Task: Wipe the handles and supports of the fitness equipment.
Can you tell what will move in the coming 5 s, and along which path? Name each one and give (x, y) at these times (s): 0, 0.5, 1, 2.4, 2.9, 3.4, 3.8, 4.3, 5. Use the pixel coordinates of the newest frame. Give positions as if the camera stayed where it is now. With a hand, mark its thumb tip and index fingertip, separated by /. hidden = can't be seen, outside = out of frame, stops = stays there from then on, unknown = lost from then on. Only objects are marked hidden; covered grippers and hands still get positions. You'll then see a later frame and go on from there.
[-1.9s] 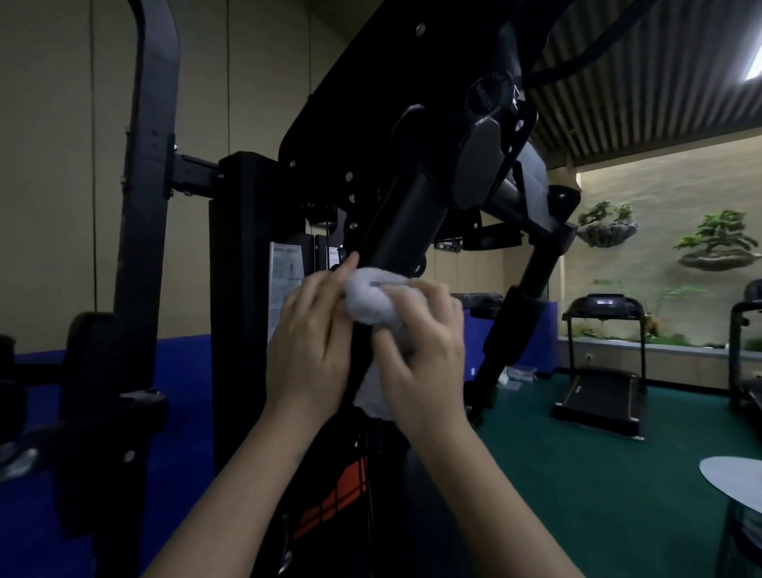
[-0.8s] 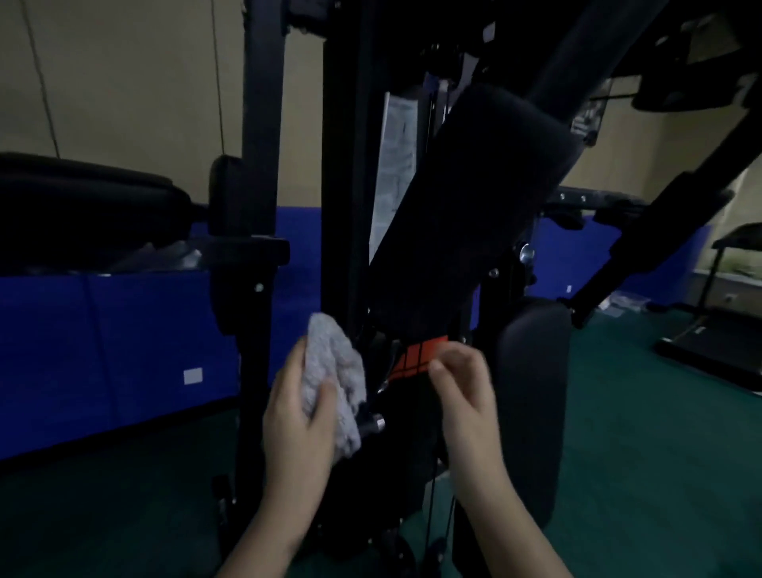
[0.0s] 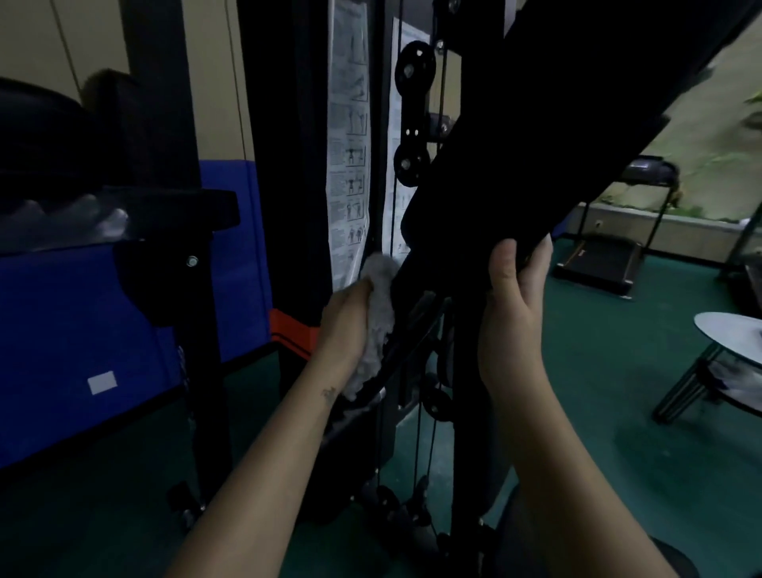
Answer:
light gray cleaning cloth: (376, 319) (380, 328) (430, 379) (415, 374) (417, 357) (424, 350) (398, 364) (431, 418) (410, 305)
left hand: (363, 269)/(385, 290) (361, 298)/(371, 319) (412, 349)/(438, 351) (460, 327)/(432, 249) (476, 304)/(406, 248) (442, 301)/(381, 255) (449, 305)/(372, 258) (414, 348)/(411, 312) (421, 337)/(386, 282)
right hand: (499, 233)/(521, 203) (493, 238)/(526, 211) (410, 379)/(421, 344) (398, 354)/(388, 359) (400, 354)/(418, 305) (426, 381)/(431, 323) (412, 398)/(400, 346) (430, 411)/(424, 388) (470, 285)/(444, 261)

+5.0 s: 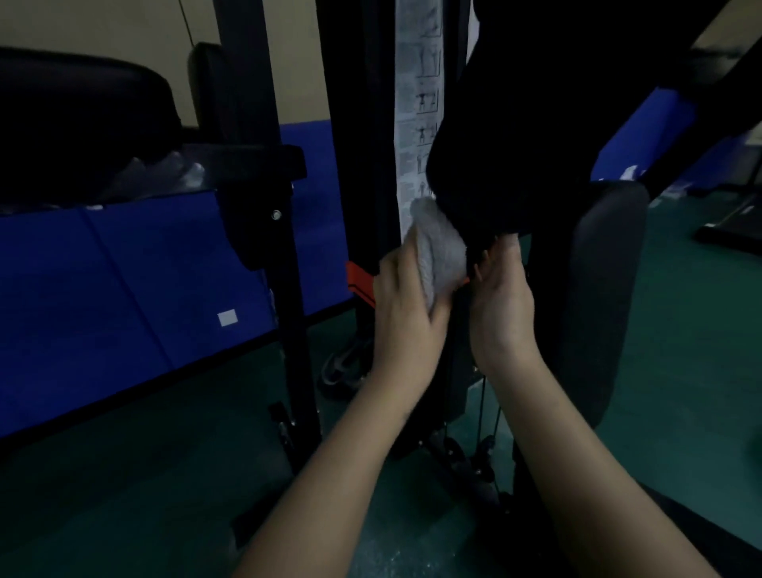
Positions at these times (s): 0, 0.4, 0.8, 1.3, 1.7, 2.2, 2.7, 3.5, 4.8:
light gray cleaning cloth: (438, 250) (392, 314) (349, 356) (387, 320) (343, 363) (329, 423) (444, 396) (375, 381) (391, 394)
left hand: (449, 283)/(415, 226) (391, 332)/(375, 293) (355, 360)/(338, 341) (387, 324)/(373, 312) (336, 373)/(341, 377) (324, 414)/(335, 433) (414, 386)/(437, 389) (385, 375)/(357, 324) (375, 404)/(356, 324)
right hand: (502, 229)/(481, 204) (494, 232)/(481, 212) (461, 251)/(464, 231) (415, 280)/(437, 236) (419, 279)/(441, 231) (430, 279)/(446, 234) (438, 394)/(436, 373) (381, 393)/(364, 376) (389, 423)/(372, 413)

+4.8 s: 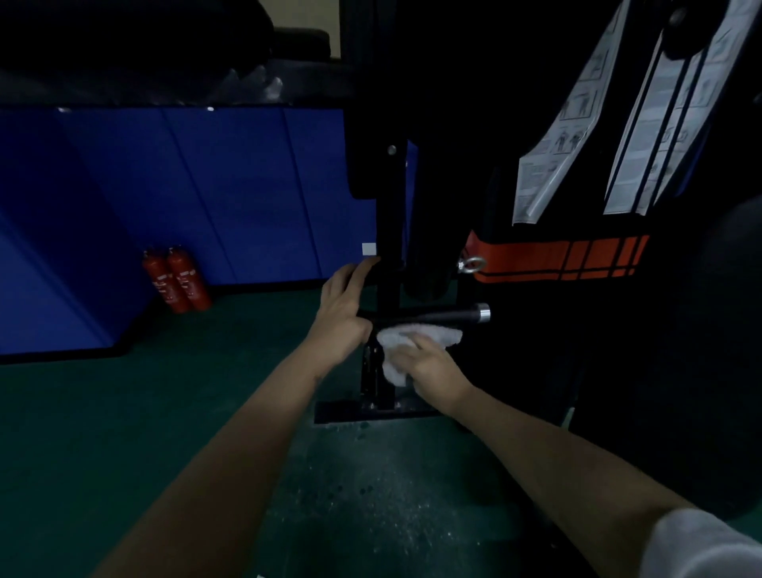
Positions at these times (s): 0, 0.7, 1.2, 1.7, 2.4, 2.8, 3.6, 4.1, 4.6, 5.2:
light gray cleaning cloth: (411, 342) (455, 321) (401, 345) (395, 336) (254, 111) (222, 88) (201, 98) (144, 128) outside (44, 98)
left hand: (364, 333)/(375, 255) (370, 333)/(377, 256) (370, 330)/(377, 254) (355, 340)/(378, 264) (11, 12)/outside (18, 4)/outside outside (33, 8)/outside outside (87, 107)/(54, 85)
right hand: (395, 365)/(388, 351) (470, 321)/(459, 301) (404, 355)/(389, 358) (395, 365)/(379, 339) (260, 107)/(284, 58) (214, 103)/(254, 57) (188, 107)/(226, 57) (146, 117)/(145, 81) (14, 50)/outside outside

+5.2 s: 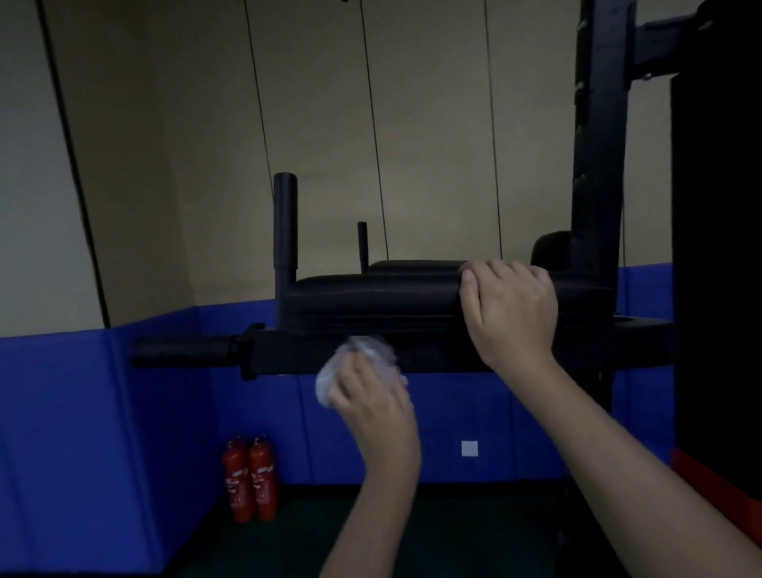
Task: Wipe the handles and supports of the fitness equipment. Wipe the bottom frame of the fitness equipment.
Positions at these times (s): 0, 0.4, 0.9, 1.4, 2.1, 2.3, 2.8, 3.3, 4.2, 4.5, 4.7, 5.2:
light gray cleaning cloth: (355, 364) (262, 356) (313, 362) (397, 369) (329, 363) (348, 385) outside outside outside outside (184, 572) (251, 524)
left hand: (393, 371)/(367, 352) (276, 366)/(259, 342) (343, 394)/(331, 353) (456, 378)/(455, 351) (361, 394)/(353, 357) (377, 414)/(392, 382) (137, 551)/(164, 536) outside outside outside (119, 523)/(113, 536) (252, 470)/(252, 476)
right hand: (475, 265)/(472, 282) (468, 265)/(466, 280) (474, 264)/(474, 277) (471, 266)/(469, 278) (483, 268)/(477, 276) (452, 299)/(459, 269) outside/(164, 508) outside outside outside (196, 552)/(204, 557) (262, 510)/(271, 513)

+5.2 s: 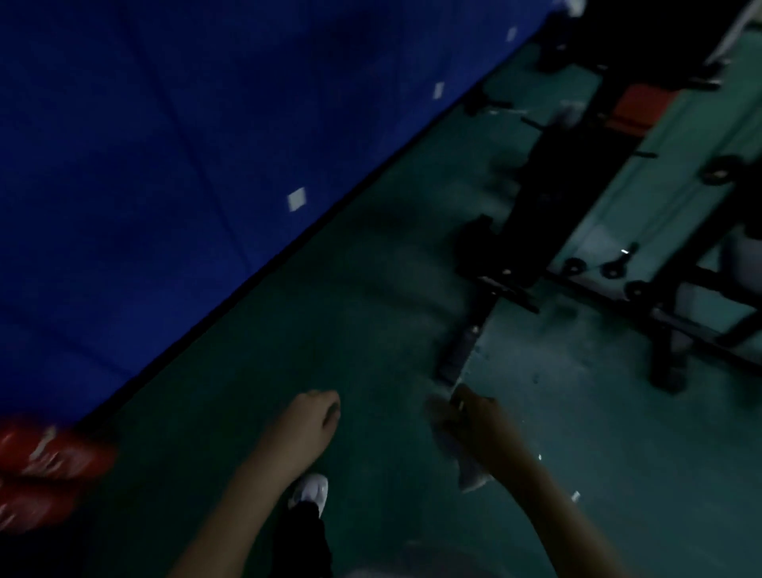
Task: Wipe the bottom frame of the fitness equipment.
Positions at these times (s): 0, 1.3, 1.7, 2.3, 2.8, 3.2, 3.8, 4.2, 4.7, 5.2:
light gray cleaning cloth: (458, 443) (619, 165) outside outside outside outside outside outside outside outside
left hand: (335, 406)/(336, 411) (590, 123)/(588, 129) outside outside outside outside outside outside outside outside
right hand: (449, 417)/(451, 405) (638, 139)/(635, 139) outside outside outside outside outside outside outside outside

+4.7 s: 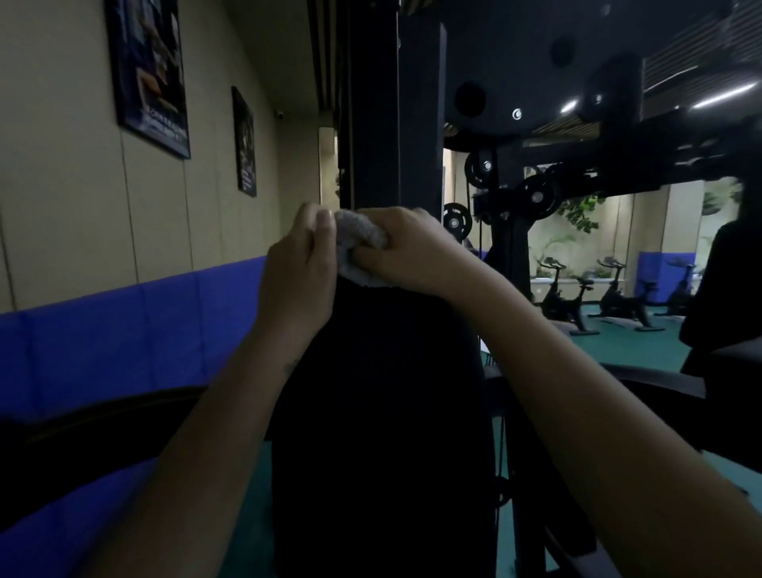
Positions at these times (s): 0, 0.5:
light gray cleaning cloth: (357, 247) (424, 419)
left hand: (320, 203)/(337, 218) (335, 414)/(326, 348)
right hand: (351, 250)/(347, 247) (395, 446)/(390, 403)

